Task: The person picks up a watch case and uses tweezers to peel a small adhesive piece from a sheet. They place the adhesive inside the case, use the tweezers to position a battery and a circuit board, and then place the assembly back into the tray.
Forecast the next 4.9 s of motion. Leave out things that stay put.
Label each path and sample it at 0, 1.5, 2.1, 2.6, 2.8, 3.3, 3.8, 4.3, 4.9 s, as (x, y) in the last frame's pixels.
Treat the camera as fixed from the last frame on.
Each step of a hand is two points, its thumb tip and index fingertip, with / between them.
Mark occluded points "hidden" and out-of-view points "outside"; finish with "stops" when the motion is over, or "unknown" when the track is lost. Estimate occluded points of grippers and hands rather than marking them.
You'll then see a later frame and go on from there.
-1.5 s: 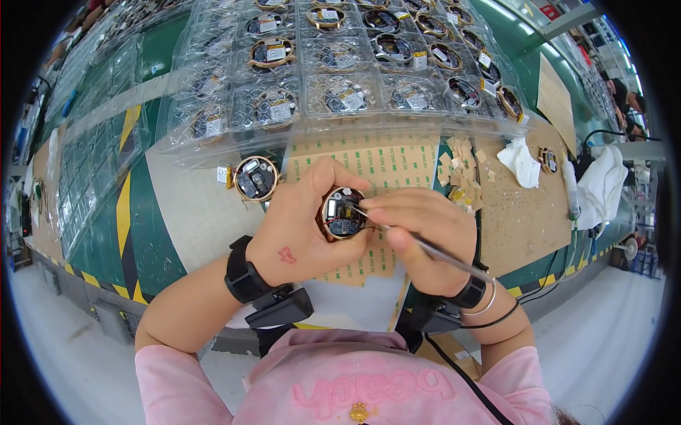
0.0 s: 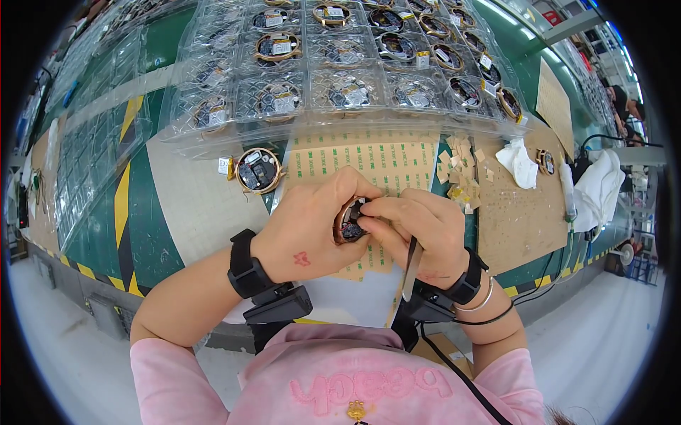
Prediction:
round gold watch case with wired battery: (352, 220) (351, 201) (346, 202) (349, 211) (351, 215) (349, 238) (357, 242) (366, 230) (341, 240)
metal tweezers: (412, 266) (424, 243) (419, 252) (494, 265) (444, 247) (407, 266) (407, 267) (538, 199) (532, 269)
left hand: (364, 235)/(372, 196) (368, 224)/(367, 173) (368, 226)/(358, 177) (365, 235)/(361, 183) (368, 237)/(365, 183) (364, 257)/(368, 210) (376, 269)/(376, 220) (390, 257)/(389, 204) (367, 271)/(369, 215)
right hand: (371, 226)/(374, 211) (386, 238)/(395, 220) (384, 234)/(384, 226) (437, 225)/(429, 217) (403, 229)/(411, 213) (366, 243)/(377, 233) (384, 236)/(395, 239) (516, 188)/(526, 186) (510, 249)/(510, 244)

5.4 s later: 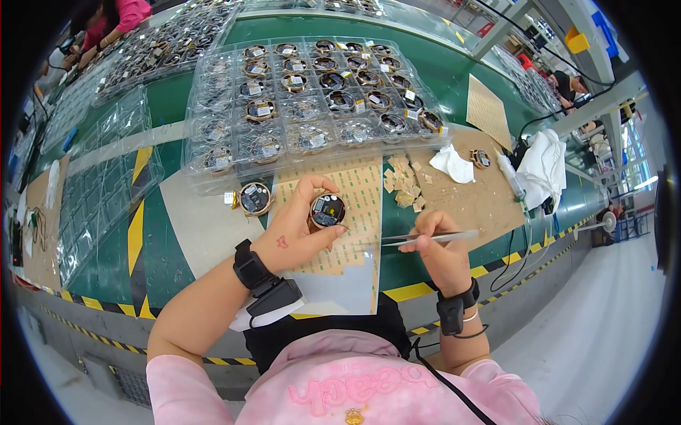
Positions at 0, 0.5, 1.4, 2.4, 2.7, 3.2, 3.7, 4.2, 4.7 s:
round gold watch case with wired battery: (327, 210) (333, 217) (336, 230) (338, 222) (343, 217) (347, 215) (343, 210) (345, 210) (352, 207)
metal tweezers: (426, 239) (418, 261) (396, 272) (402, 217) (403, 210) (402, 214) (394, 226) (398, 222) (413, 220)
small tan adhesive square: hidden hidden hidden (349, 225) (349, 219) (349, 217) (346, 211) (348, 212) (363, 208)
left hand: (339, 232)/(340, 191) (347, 244)/(350, 200) (345, 248)/(349, 217) (345, 242)/(351, 208) (348, 236)/(354, 204) (351, 233)/(356, 204) (352, 226)/(353, 198) (353, 226)/(354, 198) (359, 225)/(362, 194)
right hand: (427, 229)/(421, 230) (397, 255)/(395, 256) (365, 270)/(368, 269) (384, 214)/(384, 218) (383, 207)/(382, 211) (377, 215)/(377, 213) (372, 224)/(377, 213) (375, 220)/(377, 211) (391, 220)/(391, 214)

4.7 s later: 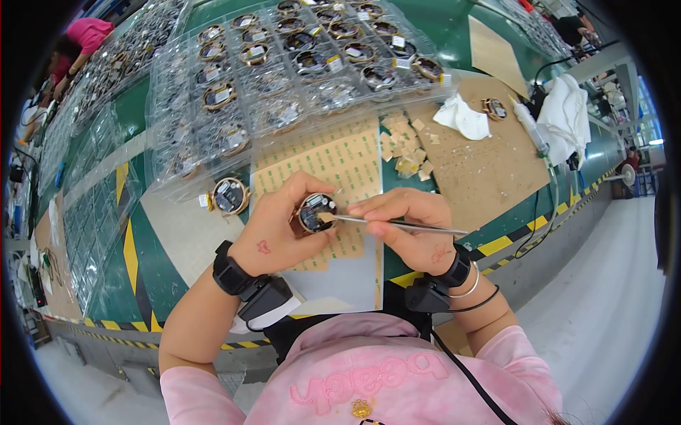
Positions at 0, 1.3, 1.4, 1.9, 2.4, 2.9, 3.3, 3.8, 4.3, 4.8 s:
round gold watch case with wired battery: (316, 212) (284, 204) (284, 203) hidden hidden hidden (419, 202) (353, 177) (288, 195) (287, 204)
metal tweezers: (399, 225) (330, 222) (332, 222) (365, 231) (432, 219) (423, 225) (447, 195) (406, 180) (346, 189) (333, 198)
left hand: (329, 234)/(328, 193) (301, 233)/(296, 174) (300, 231)/(296, 173) (378, 215)/(368, 168) (435, 227)/(423, 189) (439, 227)/(434, 180) (424, 221)/(421, 178) (364, 202)/(358, 155) (300, 222)/(298, 168) (291, 230)/(296, 178)
right hand: (368, 227)/(367, 219) (300, 206)/(284, 193) (299, 208)/(284, 195) (375, 218)/(367, 196) (444, 236)/(437, 224) (435, 234)/(428, 224) (453, 213)/(436, 201) (385, 186)/(372, 163) (318, 202)/(299, 183) (312, 201)/(296, 188)

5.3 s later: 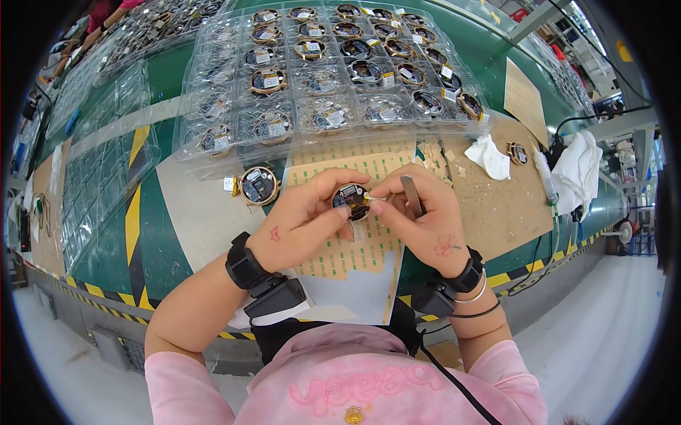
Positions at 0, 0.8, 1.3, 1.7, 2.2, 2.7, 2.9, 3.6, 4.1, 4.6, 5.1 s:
metal tweezers: (412, 198) (401, 200) (394, 204) (400, 198) (393, 201) (387, 204) (388, 202) (387, 201) (384, 194) (385, 185) (395, 179)
left hand: (341, 213)/(364, 177) (347, 209)/(359, 188) (346, 207)/(356, 187) (348, 208)/(356, 190) (348, 204)/(358, 186) (349, 205)/(359, 189) (350, 207)/(360, 189) (349, 209)/(363, 180) (346, 207)/(357, 179) (344, 205)/(358, 176) (348, 201)/(363, 169)
right hand: (379, 203)/(381, 195) (377, 205)/(374, 190) (374, 209)/(374, 199) (373, 209)/(373, 197) (375, 207)/(378, 195) (371, 209)/(376, 197) (371, 208)/(374, 197) (369, 206)/(372, 198) (366, 195)/(370, 189) (360, 197)/(364, 189) (363, 194)/(362, 182)

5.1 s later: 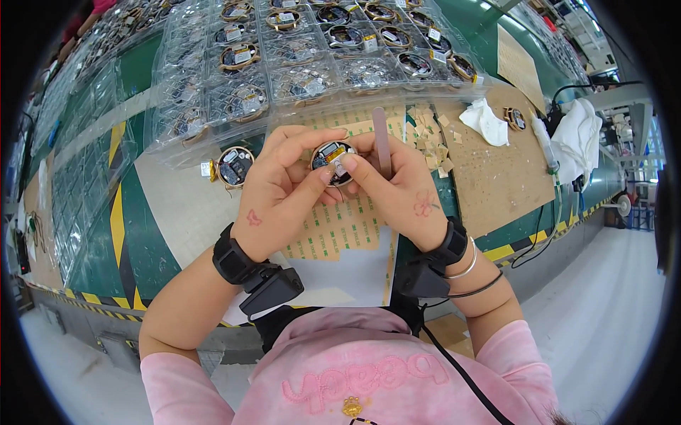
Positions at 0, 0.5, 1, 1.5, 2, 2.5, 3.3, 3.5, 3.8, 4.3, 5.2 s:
round gold watch case with wired battery: (334, 164) (338, 160) (312, 165) (323, 178) (330, 189) (325, 197) (280, 182) (284, 189) (277, 189) (252, 200) (231, 212)
metal tweezers: (382, 143) (383, 141) (394, 152) (388, 154) (380, 155) (360, 172) (426, 178) (412, 280) (344, 310) (269, 327) (225, 340)
left hand: (327, 173)/(341, 134) (331, 168)/(344, 129) (324, 162)/(329, 153) (335, 186)/(335, 167) (339, 202)/(342, 167) (334, 201)/(347, 179) (288, 190)/(296, 189) (290, 190)/(299, 193) (284, 189)/(295, 190) (253, 201)/(269, 203) unknown
right hand: (345, 164)/(343, 149) (349, 164)/(345, 153) (354, 172)/(347, 164) (354, 175)/(351, 170) (349, 186)/(354, 174) (337, 200)/(337, 183) (432, 140)/(428, 162) (385, 285)/(399, 267) (314, 323)/(312, 304) (239, 332)/(243, 322) (203, 344)/(207, 334)

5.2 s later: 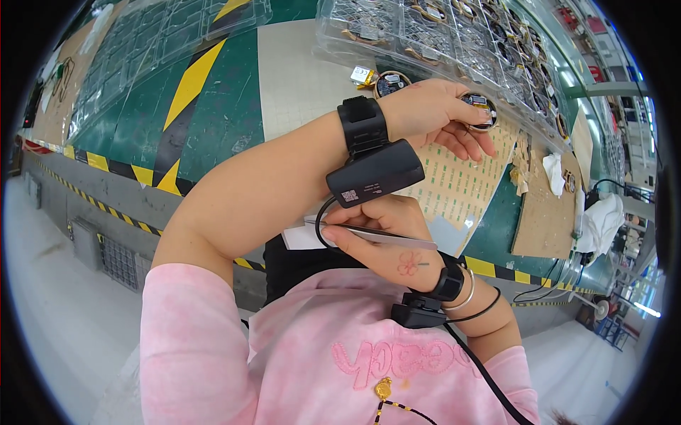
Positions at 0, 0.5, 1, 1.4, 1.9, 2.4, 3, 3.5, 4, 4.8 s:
round gold watch case with wired battery: (483, 109) (471, 107) (472, 103) (490, 101) (515, 114) (579, 110) (582, 94) (575, 97) (577, 92) (503, 105)
metal tweezers: (372, 234) (369, 228) (367, 224) (494, 214) (577, 141) (611, 141) (616, 145) (616, 151) (619, 145) (547, 121)
small translucent gray adhesive piece: hidden hidden hidden (419, 213) (539, 109) (589, 103) hidden hidden hidden (519, 103)
right hand: (330, 232)/(333, 222) (323, 227)/(326, 219) (322, 227)/(322, 217) (465, 214)/(457, 214) (568, 125)/(557, 123) (604, 125)/(599, 123) (614, 128)/(601, 130) (616, 134)/(604, 136) (618, 127)/(605, 130) (543, 117)/(536, 117)

